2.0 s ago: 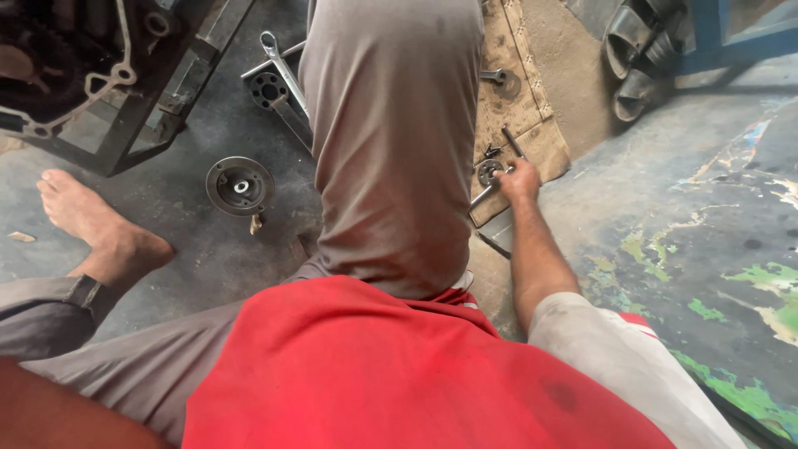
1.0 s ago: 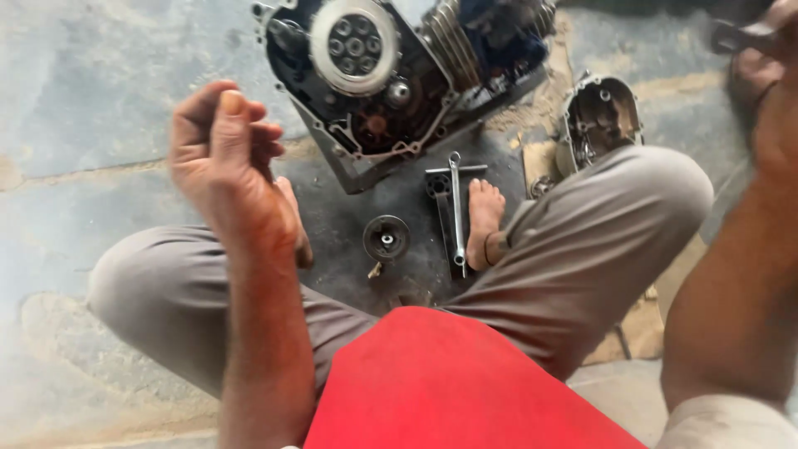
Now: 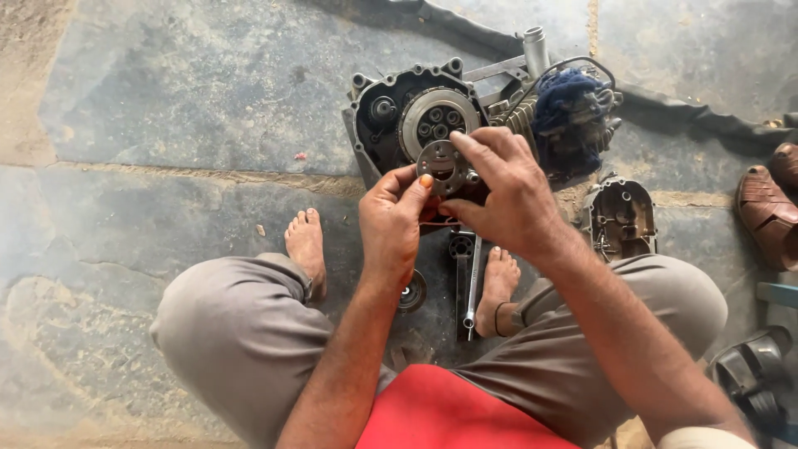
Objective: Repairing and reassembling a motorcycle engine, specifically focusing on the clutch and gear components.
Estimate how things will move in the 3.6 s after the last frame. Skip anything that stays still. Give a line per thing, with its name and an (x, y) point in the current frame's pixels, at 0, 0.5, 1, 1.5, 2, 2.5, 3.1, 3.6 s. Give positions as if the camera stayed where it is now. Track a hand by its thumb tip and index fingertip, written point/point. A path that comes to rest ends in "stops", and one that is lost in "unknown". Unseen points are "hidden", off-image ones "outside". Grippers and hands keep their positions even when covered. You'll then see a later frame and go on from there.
round metal clutch lifter plate with holes: (441, 167) (450, 159) (440, 136) stops
left hand: (425, 176)/(431, 167) (428, 174)/(427, 161) (408, 169)/(404, 159) stops
right hand: (449, 207)/(458, 131) (455, 186)/(462, 127) (447, 166)/(448, 106) (446, 169)/(445, 109) (447, 169)/(450, 110) (445, 172)/(452, 112) (443, 173)/(452, 111) (447, 176)/(474, 93)

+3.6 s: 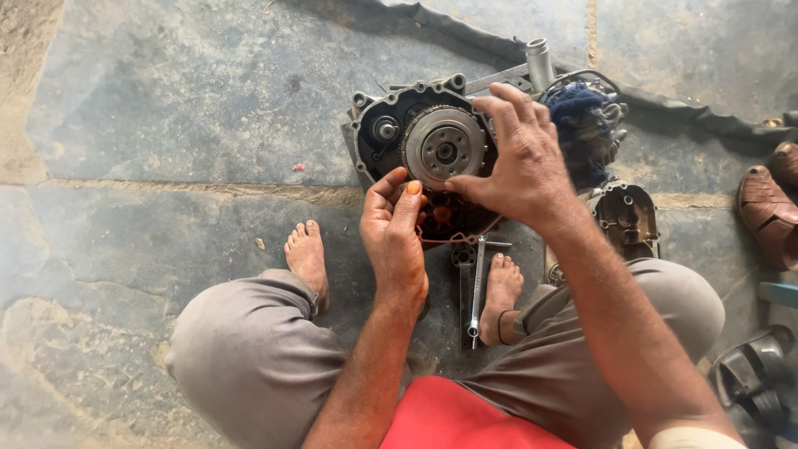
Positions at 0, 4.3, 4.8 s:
right hand: (452, 188)/(480, 103) (518, 372)/(523, 376) (526, 368)/(528, 374)

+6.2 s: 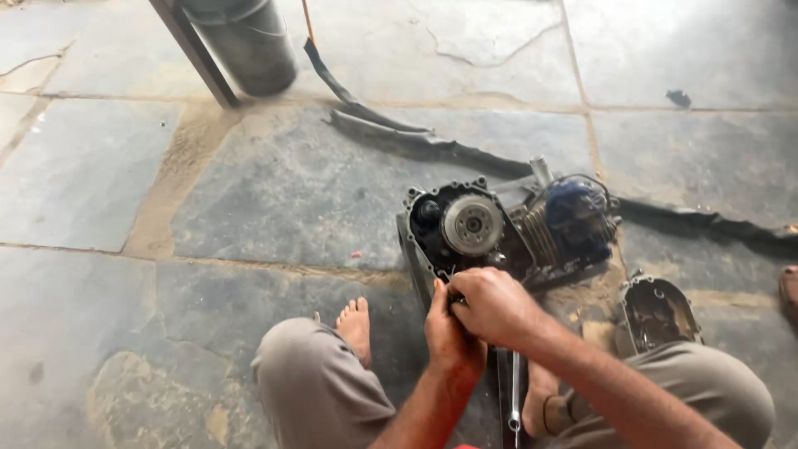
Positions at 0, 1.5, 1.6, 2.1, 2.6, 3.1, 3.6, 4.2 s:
small steel bolt: hidden (492, 181) (475, 182) (432, 193) (433, 193) (435, 194) hidden hidden
left hand: (438, 284)/(469, 275) (376, 196)/(391, 201) (382, 194)/(395, 198) (368, 196)/(379, 197) stops
right hand: (458, 302)/(457, 295) (507, 185)/(500, 174) (487, 181)/(479, 175) (440, 197)/(438, 189) (440, 194)/(438, 189) (441, 194)/(438, 189) (440, 196)/(437, 192) (430, 200)/(447, 198)

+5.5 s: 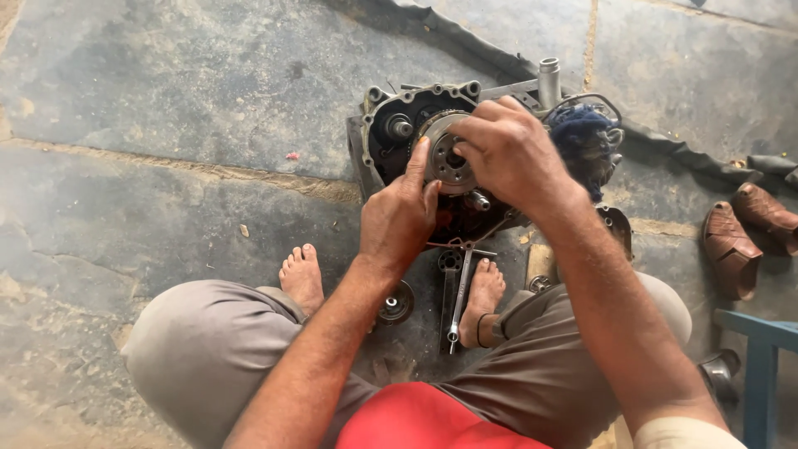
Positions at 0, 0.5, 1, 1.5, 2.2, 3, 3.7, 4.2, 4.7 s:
left hand: (439, 184)/(419, 136) (444, 187)/(426, 138) (447, 185)/(427, 137) (450, 187)/(431, 137) (418, 177)/(414, 156) (404, 213)/(463, 230) (433, 207)/(447, 221) (429, 201)/(446, 213) (427, 196)/(445, 209)
right hand: (453, 145)/(457, 133) (450, 146)/(456, 138) (462, 135)/(476, 126) (453, 141)/(467, 143) (472, 146)/(483, 134) (443, 249)/(440, 246) (476, 169)/(478, 161) (470, 167)/(469, 161) (463, 168)/(464, 161)

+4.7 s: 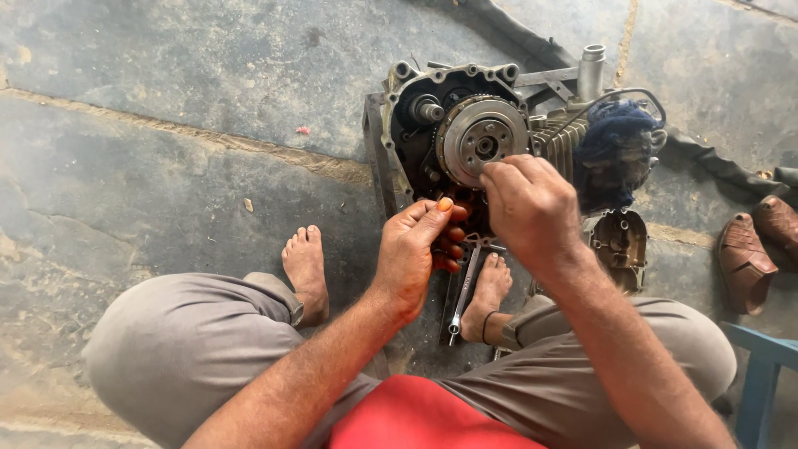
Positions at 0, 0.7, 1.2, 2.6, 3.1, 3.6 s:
left hand: (442, 202)/(461, 218) (448, 200)/(461, 207) (460, 185)/(470, 177) unknown
right hand: (486, 174)/(488, 166) (488, 176)/(489, 171) (494, 176)/(495, 166) (558, 146)/(537, 139) (539, 134)/(544, 133) (531, 148)/(529, 136)

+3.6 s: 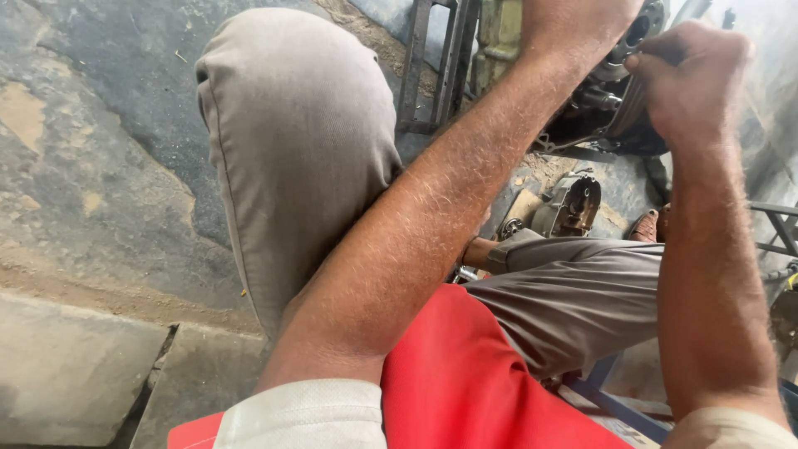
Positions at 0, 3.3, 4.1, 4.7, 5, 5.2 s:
right hand: (637, 61)/(642, 46) (676, 64)/(663, 64) (703, 53)/(698, 36) (680, 77)/(673, 64) (677, 65)/(673, 59) (648, 72)/(653, 82)

